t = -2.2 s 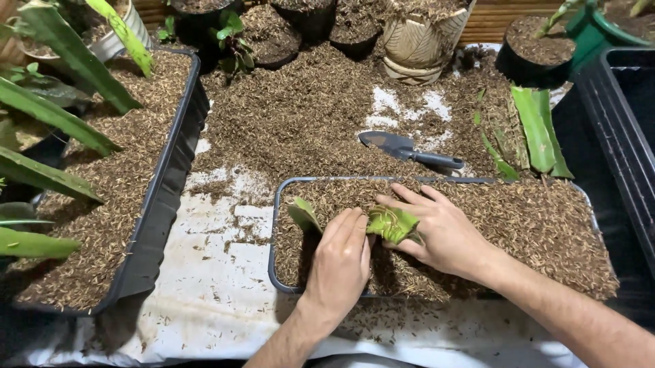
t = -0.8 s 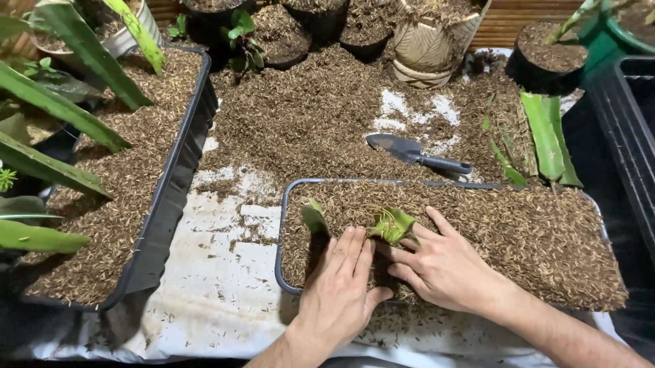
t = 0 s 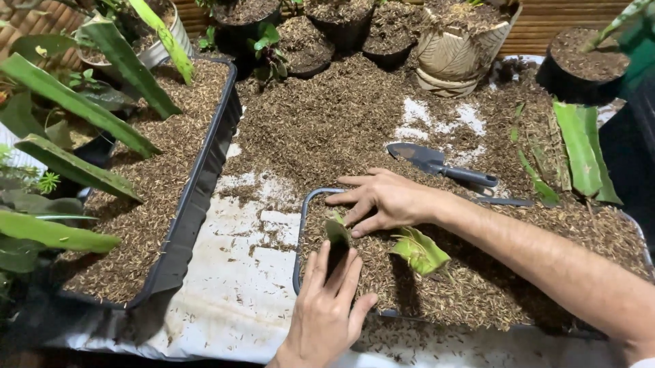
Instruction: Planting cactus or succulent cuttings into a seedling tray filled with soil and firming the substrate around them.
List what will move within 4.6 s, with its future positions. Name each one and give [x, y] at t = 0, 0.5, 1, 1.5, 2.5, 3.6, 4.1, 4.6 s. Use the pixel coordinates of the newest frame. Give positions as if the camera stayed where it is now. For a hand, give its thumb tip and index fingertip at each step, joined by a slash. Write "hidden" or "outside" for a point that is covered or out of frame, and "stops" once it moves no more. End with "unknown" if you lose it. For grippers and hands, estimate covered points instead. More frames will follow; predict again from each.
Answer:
soil-filled rectangular seedling tray: [471, 262] [471, 262] [471, 262] [471, 262] [471, 262] [471, 262] [465, 263] [449, 262]
left hand: [379, 298]/[360, 259] [379, 309]/[364, 275] [405, 296]/[386, 250] [399, 279]/[391, 235] [393, 269]/[388, 234] [396, 278]/[392, 249] [490, 320]/[453, 251] [469, 312]/[434, 248]
right hand: [359, 237]/[341, 227] [377, 224]/[357, 214] [401, 236]/[370, 222] [429, 255]/[401, 226] [435, 301]/[424, 285] [440, 300]/[420, 272] [472, 206]/[475, 211] [460, 205]/[463, 210]

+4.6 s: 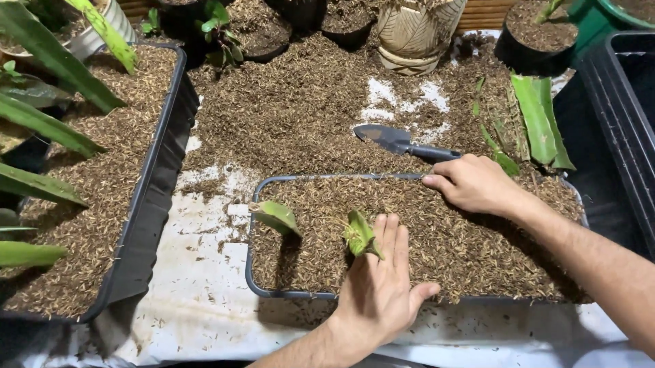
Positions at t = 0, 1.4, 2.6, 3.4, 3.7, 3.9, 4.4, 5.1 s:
soil-filled rectangular seedling tray: [418, 238] [362, 235] stops
left hand: [437, 284]/[401, 226] [363, 281]/[346, 228] [364, 278]/[335, 243] [366, 280]/[328, 255] [363, 279]/[339, 231] [374, 286]/[342, 255] [369, 285]/[320, 260] [375, 288]/[319, 271]
right hand: [425, 181]/[429, 186] [352, 272]/[353, 236] [359, 266]/[367, 240] [349, 267]/[368, 242] [352, 269]/[356, 242] [338, 269]/[365, 244] [351, 264]/[381, 251] [340, 269]/[372, 248]

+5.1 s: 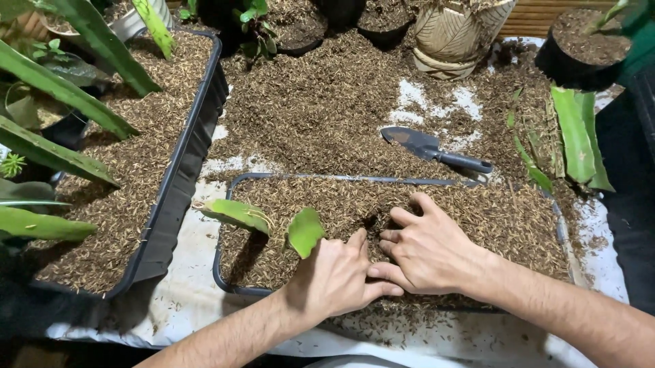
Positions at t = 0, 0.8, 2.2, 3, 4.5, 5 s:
long green cactus cutting: [573, 134] [573, 134] [573, 134] [573, 134] [535, 61] [419, 184]
left hand: [403, 296]/[344, 272] [405, 293]/[350, 272] [400, 285]/[361, 262] [561, 120]/[533, 135] [543, 73]/[539, 48] [402, 224]/[423, 164]
right hand: [369, 272]/[399, 254] [366, 270]/[397, 257] [397, 263]/[390, 243] [588, 108]/[585, 97] [548, 93]/[547, 87] [409, 219]/[403, 163]

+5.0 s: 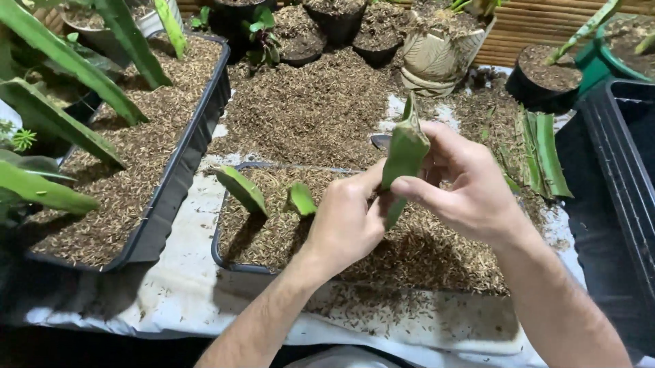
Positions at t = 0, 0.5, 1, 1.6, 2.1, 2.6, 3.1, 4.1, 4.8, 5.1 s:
long green cactus cutting: [403, 164] [392, 189] [387, 193] [389, 190] [392, 204] [388, 201] [387, 196] [388, 185] [389, 204] [391, 199]
left hand: [388, 199]/[406, 147] [369, 241]/[363, 200] [365, 248]/[356, 209] [370, 244]/[357, 206] [370, 220]/[386, 195] [363, 221]/[380, 187] [368, 220]/[379, 185] [368, 210]/[382, 184] [366, 224]/[381, 187] [377, 222]/[388, 183]
right hand: [394, 186]/[391, 142] [394, 204]/[386, 181] [381, 210]/[382, 189] [385, 206]/[382, 188] [436, 222]/[441, 174] [391, 233]/[392, 187] [424, 264]/[410, 230] [357, 295]/[355, 257] [381, 259]/[387, 231] [384, 245]/[371, 199]

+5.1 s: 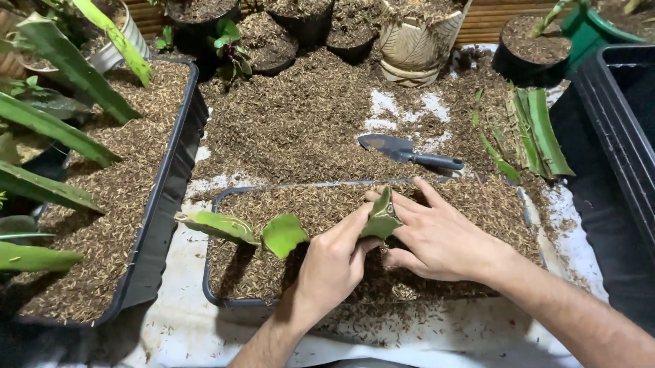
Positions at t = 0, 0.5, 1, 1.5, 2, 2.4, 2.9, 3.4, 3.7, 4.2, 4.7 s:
dark hand trowel: [408, 154] [408, 154] [408, 154] [413, 154] [428, 130] [373, 127] [396, 119] [399, 172] [402, 158] [437, 137] [404, 141]
left hand: [370, 241]/[376, 199] [358, 285]/[348, 253] [363, 282]/[352, 252] [354, 246]/[347, 207] [351, 230]/[349, 198] [350, 232]/[350, 197] [348, 239]/[347, 201] [336, 265]/[341, 238] [341, 265]/[340, 228] [343, 275]/[352, 235] [351, 261]/[348, 230]
right hand: [381, 261]/[362, 214] [409, 228]/[375, 210] [374, 210]/[350, 194] [427, 154]/[423, 156] [450, 134]/[429, 130] [384, 134]/[373, 127] [411, 128]/[395, 114] [429, 179]/[404, 176] [426, 167]/[409, 152] [447, 144]/[438, 133] [420, 138]/[406, 126]

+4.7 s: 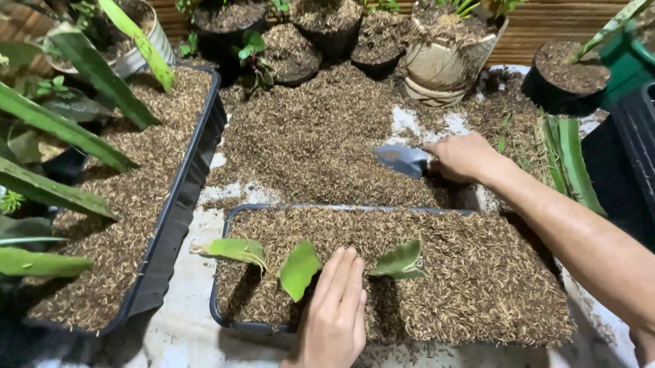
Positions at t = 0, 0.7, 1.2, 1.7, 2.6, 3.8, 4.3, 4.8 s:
left hand: [361, 291]/[360, 258] [374, 289]/[354, 251] [368, 299]/[359, 261] [365, 296]/[359, 263] [369, 292]/[366, 263] [359, 299]/[359, 268] [322, 317]/[346, 280] [325, 307]/[349, 276]
right hand: [440, 161]/[426, 147] [378, 280]/[348, 246] [374, 270]/[324, 233] [375, 267]/[328, 240] [402, 277]/[376, 261] [391, 325]/[368, 289] [385, 336]/[356, 305] [374, 331]/[350, 301]

